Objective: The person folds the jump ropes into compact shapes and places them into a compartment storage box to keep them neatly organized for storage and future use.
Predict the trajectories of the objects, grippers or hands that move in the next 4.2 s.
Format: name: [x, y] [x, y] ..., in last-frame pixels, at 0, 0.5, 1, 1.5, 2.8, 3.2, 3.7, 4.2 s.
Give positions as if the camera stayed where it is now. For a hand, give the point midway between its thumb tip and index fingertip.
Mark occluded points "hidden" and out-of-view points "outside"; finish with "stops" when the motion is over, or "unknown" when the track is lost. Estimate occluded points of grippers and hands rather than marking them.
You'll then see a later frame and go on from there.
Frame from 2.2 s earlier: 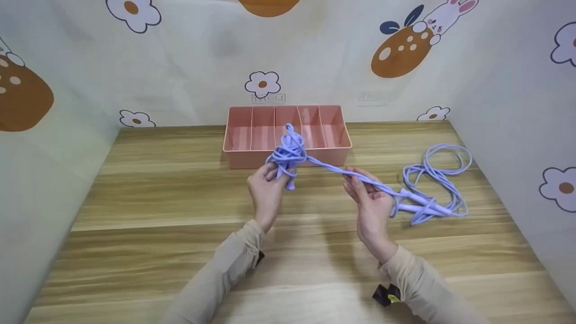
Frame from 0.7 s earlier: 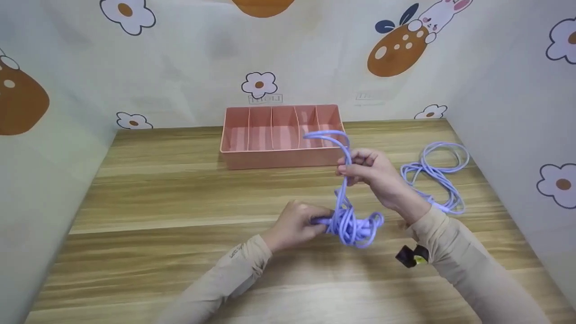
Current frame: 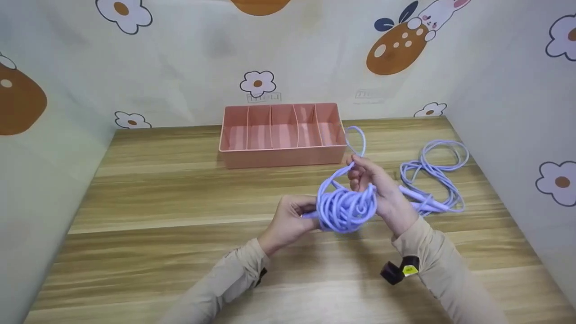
purple jump rope: [345, 209] [328, 188] [314, 171] [322, 175] [324, 182] [325, 184] [322, 185] [319, 183]
left hand: [325, 216] [313, 199] [302, 191] [310, 195] [313, 199] [312, 201] [311, 201] [309, 197]
right hand: [347, 162] [353, 173] [343, 190] [335, 192] [338, 179] [339, 181] [337, 182] [331, 180]

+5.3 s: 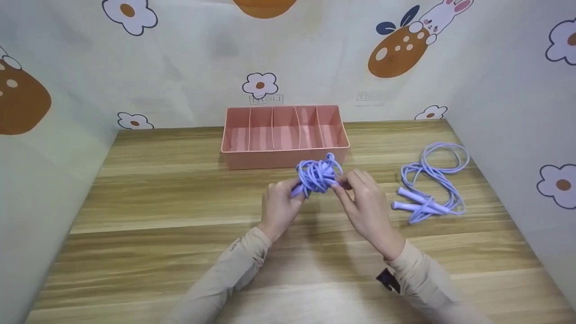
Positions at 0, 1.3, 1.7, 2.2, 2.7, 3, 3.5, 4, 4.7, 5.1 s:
purple jump rope: [317, 176] [310, 158] [313, 155] [314, 152] [308, 146] [300, 135] [292, 121] [287, 120] [287, 120] [287, 124]
left hand: [302, 191] [301, 173] [305, 172] [305, 170] [298, 167] [292, 157] [285, 139] [281, 136] [281, 137] [286, 133]
right hand: [331, 187] [329, 167] [335, 159] [320, 158] [313, 150] [306, 138] [299, 122] stops

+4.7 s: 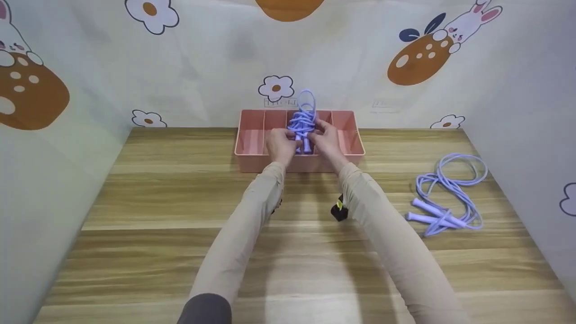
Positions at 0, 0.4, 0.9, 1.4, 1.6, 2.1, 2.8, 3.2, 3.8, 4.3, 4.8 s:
purple jump rope: [447, 202] [447, 202] [447, 202] [447, 202] [447, 202] [447, 202] [447, 202] [457, 205] [460, 206] [459, 208] [461, 211]
left hand: [295, 141] [302, 137] [333, 144] [359, 160] [369, 169] [404, 199] [421, 218] [424, 221] [425, 217] [416, 217] [415, 219]
right hand: [308, 130] [311, 128] [343, 141] [397, 168] [421, 176] [457, 190] [463, 204] [461, 208] [462, 214] stops

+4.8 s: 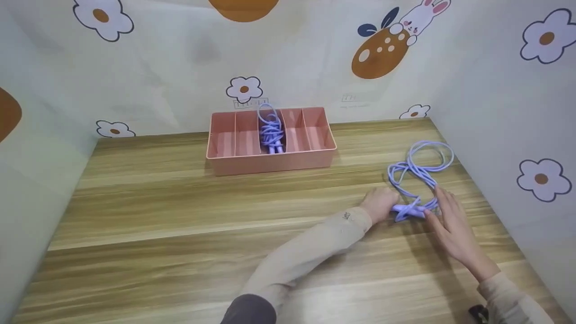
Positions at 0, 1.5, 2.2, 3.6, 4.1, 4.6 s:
purple jump rope: [417, 196] [389, 187] [360, 191] [356, 192] [362, 175] [365, 149]
left hand: [388, 208] [327, 188] [319, 187] [292, 153] [290, 146] [296, 146]
right hand: [427, 201] [401, 196] [354, 173] [356, 196] [368, 169] [392, 139]

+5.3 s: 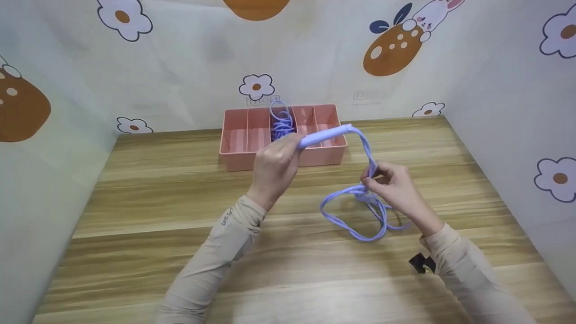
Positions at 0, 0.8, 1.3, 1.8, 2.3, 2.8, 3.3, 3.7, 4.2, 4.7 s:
purple jump rope: [367, 164] [359, 153] [348, 178] [356, 216] [355, 219] [338, 177] [329, 161] [314, 160] [314, 161] [324, 168]
left hand: [302, 143] [300, 150] [327, 175] [334, 218] [326, 224] [320, 198] [314, 176] [306, 164] [308, 168] [316, 179]
right hand: [360, 181] [352, 171] [334, 202] unknown

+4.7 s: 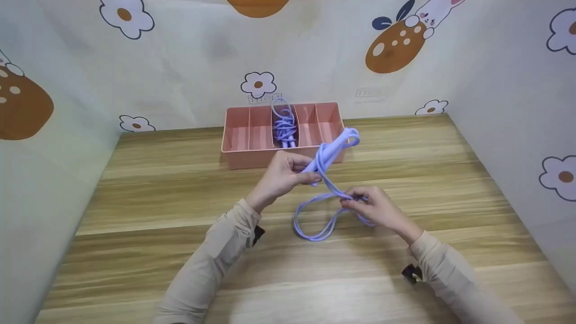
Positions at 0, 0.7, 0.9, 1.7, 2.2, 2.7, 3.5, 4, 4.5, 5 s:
purple jump rope: [325, 165] [337, 202] [341, 217] [333, 196] [315, 161] [316, 158] [330, 174] [333, 201] [336, 225] [329, 210]
left hand: [317, 176] [320, 215] [319, 224] [314, 206] [307, 171] [306, 171] [313, 189] [317, 213] [318, 234] [308, 223]
right hand: [339, 205] [339, 190] [337, 189] [330, 179] [322, 195] [330, 203] [337, 212] [339, 195] [343, 180] [349, 173]

